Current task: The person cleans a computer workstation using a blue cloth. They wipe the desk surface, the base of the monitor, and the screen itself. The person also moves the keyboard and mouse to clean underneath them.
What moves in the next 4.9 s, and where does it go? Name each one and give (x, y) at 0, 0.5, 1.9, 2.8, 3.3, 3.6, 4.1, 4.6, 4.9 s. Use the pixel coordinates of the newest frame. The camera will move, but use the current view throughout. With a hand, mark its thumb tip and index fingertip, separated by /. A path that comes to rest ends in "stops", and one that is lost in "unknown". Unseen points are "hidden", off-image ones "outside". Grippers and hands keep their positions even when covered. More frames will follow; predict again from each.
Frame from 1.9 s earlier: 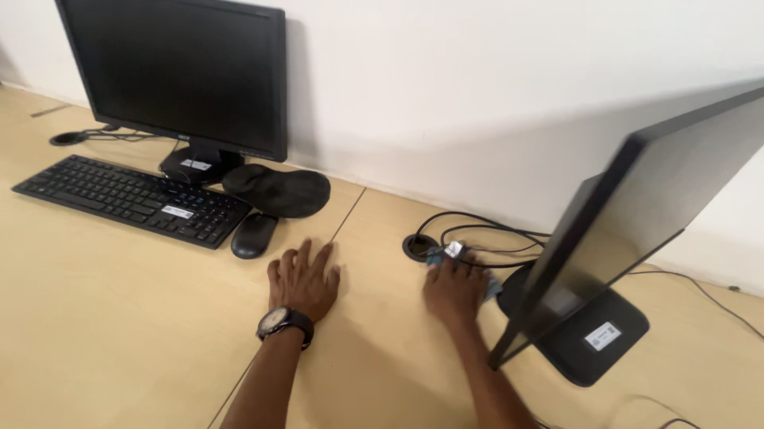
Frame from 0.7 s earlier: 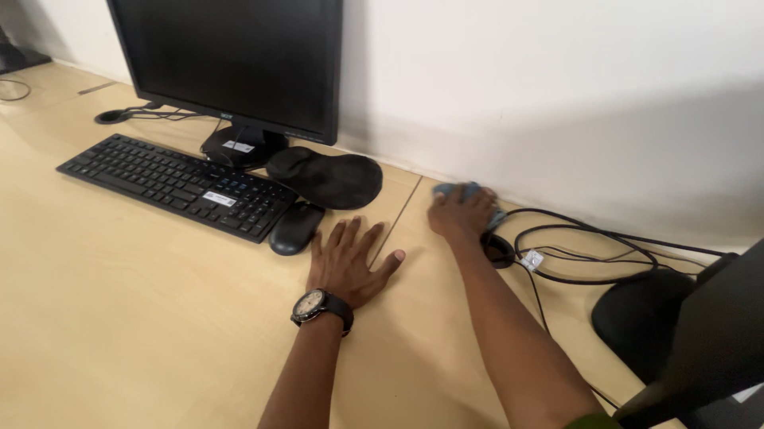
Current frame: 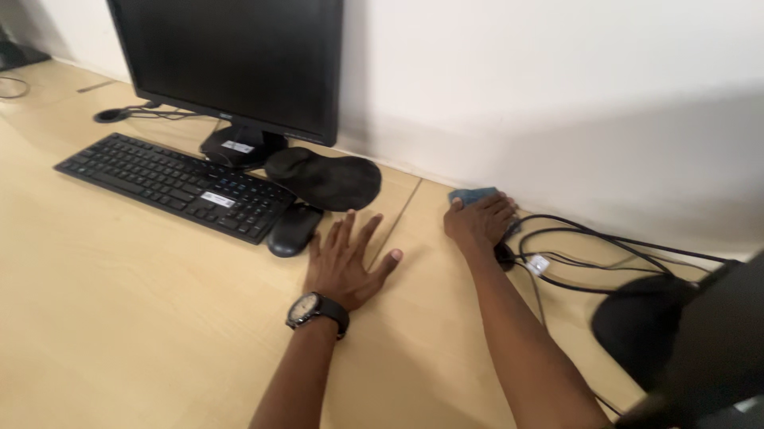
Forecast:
blue cleaning cloth: (480, 203) (431, 200) (341, 324) outside (405, 384) outside (283, 427) outside (343, 372)
left hand: (401, 256)/(376, 216) (397, 255)/(372, 212) outside/(169, 397) outside/(175, 369) outside/(245, 400) outside/(386, 381) (350, 428)/(297, 366) outside/(61, 418) (380, 381)/(369, 327)
right hand: (456, 199)/(501, 191) (405, 203)/(416, 184) (331, 332)/(320, 312) outside (401, 381)/(420, 333) (415, 378)/(413, 334) outside/(393, 395) outside/(396, 404) outside

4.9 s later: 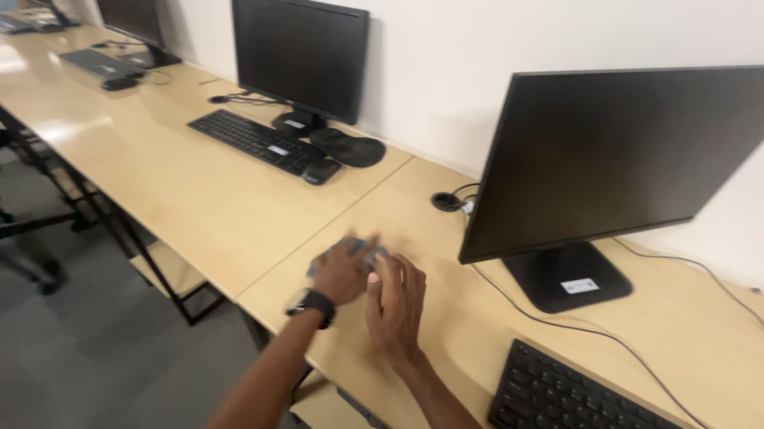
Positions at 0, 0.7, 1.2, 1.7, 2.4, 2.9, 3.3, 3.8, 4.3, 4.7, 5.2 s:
blue cleaning cloth: (346, 256) (418, 227) (429, 256) (452, 268) (441, 249) (447, 228) (436, 230) (463, 271) (478, 288) (577, 305) (604, 303)
left hand: (368, 266)/(367, 234) (446, 246)/(443, 222) (438, 263)/(443, 245) (408, 262)/(411, 240) (407, 264)/(405, 238) (414, 253)/(413, 229) (437, 241)/(425, 214) (456, 289)/(437, 252) (474, 308)/(454, 267) (481, 300)/(457, 262) (519, 298)/(491, 250)
right hand: (376, 276)/(382, 254) (416, 284)/(417, 274) (423, 254)/(437, 242) (413, 266)/(424, 244) (422, 258)/(431, 237) (437, 231)/(468, 217) (415, 246)/(428, 221) (425, 284)/(444, 255) (466, 299)/(491, 275) (581, 301)/(583, 299) (614, 265)/(623, 265)

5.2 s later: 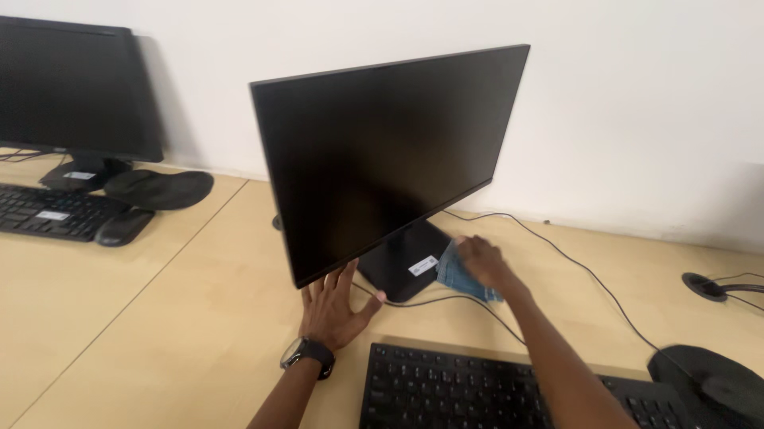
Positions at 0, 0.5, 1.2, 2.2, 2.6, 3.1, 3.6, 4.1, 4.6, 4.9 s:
blue cleaning cloth: (464, 273) (466, 279) (418, 287) (415, 221) (426, 213) (440, 202) (529, 213) (594, 226) (493, 243) (420, 257)
black thin-bezel monitor: (392, 161) (386, 163) (296, 161) (335, 156) stops
thin black mouse cable: (567, 256) (567, 256) (567, 256) (567, 256) (567, 256) (567, 256) (587, 241) (574, 232) (589, 250) (589, 250)
left hand: (385, 299)/(351, 258) (411, 313)/(379, 250) (364, 304)/(353, 255) (396, 231)/(387, 211) (392, 219)/(387, 218) (392, 219)/(375, 212) (395, 219)/(374, 210) (392, 219)/(372, 213) (404, 210)/(380, 203) (407, 211)/(383, 206)
right hand: (462, 237)/(472, 234) (441, 254)/(457, 252) (394, 268)/(409, 247) (404, 233)/(397, 228) (392, 224)/(390, 216) (420, 214)/(425, 196) (515, 221)/(517, 203) (574, 227)/(584, 219) (499, 246)/(493, 232) (396, 270)/(399, 240)

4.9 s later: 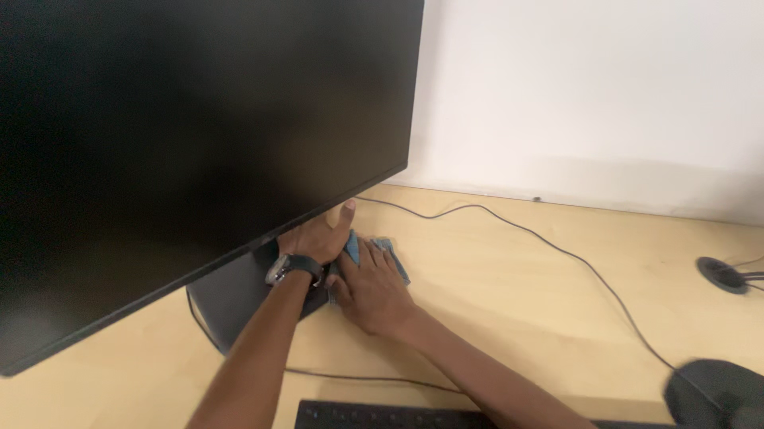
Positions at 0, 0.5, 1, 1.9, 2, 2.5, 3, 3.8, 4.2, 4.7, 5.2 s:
blue cleaning cloth: (368, 262) (606, 253) (391, 307) (453, 311) (453, 304) (733, 285) (737, 301) (739, 256) (511, 242) (714, 262) (485, 211)
thin black mouse cable: (561, 250) (561, 250) (561, 250) (561, 250) (561, 250) (561, 250) (584, 253) (530, 296) (522, 286) (520, 289) (516, 281)
left hand: (352, 204)/(327, 197) (392, 280)/(360, 242) (379, 252)/(366, 234) (395, 262)/(376, 243) (397, 263)/(378, 244) (463, 288)/(436, 246) (617, 313)/(634, 296) (595, 340)/(579, 334) (590, 338)/(573, 333) (590, 334)/(573, 334) (598, 326)/(573, 324)
right hand: (336, 282)/(341, 242) (580, 261)/(589, 252) (354, 345)/(350, 314) (443, 327)/(422, 297) (433, 337)/(413, 304) (746, 265)/(733, 237) (740, 308)/(755, 271) (737, 272)/(732, 252) (509, 247)/(497, 226) (702, 261)/(706, 250) (493, 224)/(477, 211)

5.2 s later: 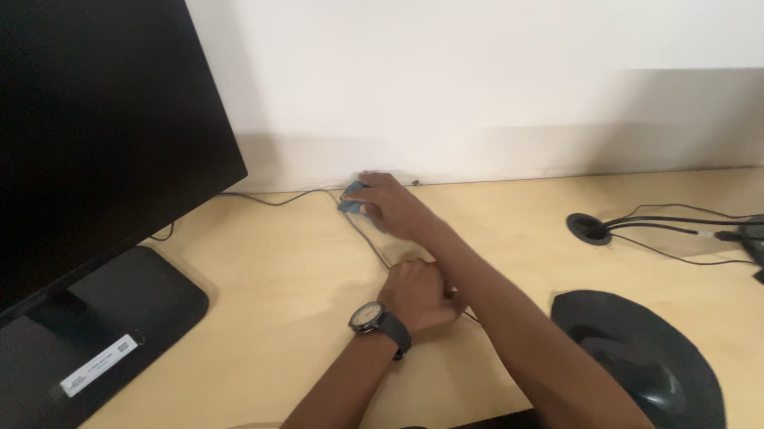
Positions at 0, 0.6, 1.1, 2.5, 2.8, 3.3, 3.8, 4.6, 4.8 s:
blue cleaning cloth: (358, 197) (490, 192) (588, 209) (553, 236) (527, 242) (313, 276) (286, 249) (307, 185) (371, 185)
black thin-bezel monitor: (98, 137) (98, 137) (98, 137) (98, 137) (98, 137) outside outside outside outside
thin black mouse cable: (389, 267) (394, 267) (390, 263) (404, 244) (413, 236) (413, 236) (413, 236) (413, 236) (444, 239)
left hand: (463, 300)/(444, 301) (460, 294)/(447, 298) (459, 292)/(448, 295) (452, 291)/(456, 253) (378, 300)/(371, 232) (115, 360)/(90, 308) (104, 347)/(38, 311) (116, 291)/(74, 286) (118, 293)/(79, 287)
right hand: (367, 209)/(350, 197) (484, 202)/(481, 190) (558, 206)/(567, 196) (556, 237)/(539, 228) (533, 258)/(503, 241) (334, 293)/(297, 265) (243, 252)/(262, 234) (290, 198)/(285, 175) (354, 195)/(352, 175)

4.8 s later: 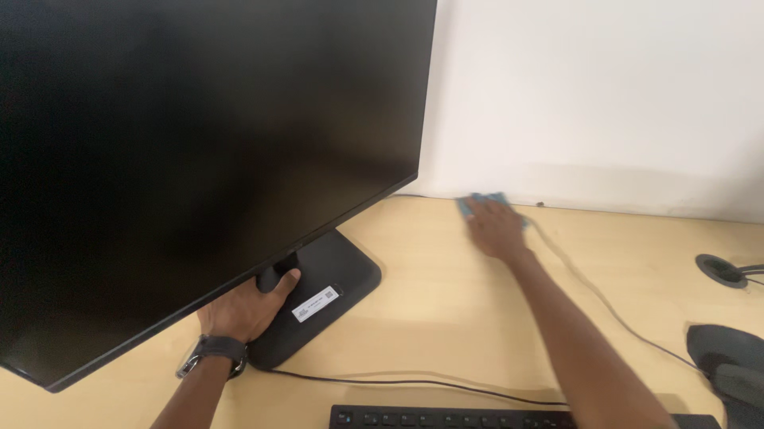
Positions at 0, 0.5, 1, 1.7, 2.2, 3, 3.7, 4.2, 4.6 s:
blue cleaning cloth: (488, 210) (604, 248) (552, 288) (504, 276) (515, 270) (574, 271) (567, 282) (483, 253) (481, 235)
black thin-bezel monitor: (197, 155) (182, 159) (146, 158) (190, 155) (284, 125) (428, 106) (440, 96) stops
thin black mouse cable: (573, 268) (582, 230) (612, 249) stops
left hand: (299, 276)/(262, 268) (291, 286)/(252, 272) (288, 303)/(234, 259) (303, 238)/(274, 226) (348, 235)/(344, 228) (440, 199)/(437, 198) (415, 283)/(391, 237) (416, 280)/(377, 236) (421, 281)/(382, 238)
right hand: (471, 217)/(470, 199) (581, 251)/(590, 237) (531, 295)/(537, 285) (475, 283)/(488, 252) (498, 280)/(502, 249) (549, 272)/(556, 245) (536, 286)/(548, 256) (459, 255)/(466, 229) (459, 225)/(463, 231)

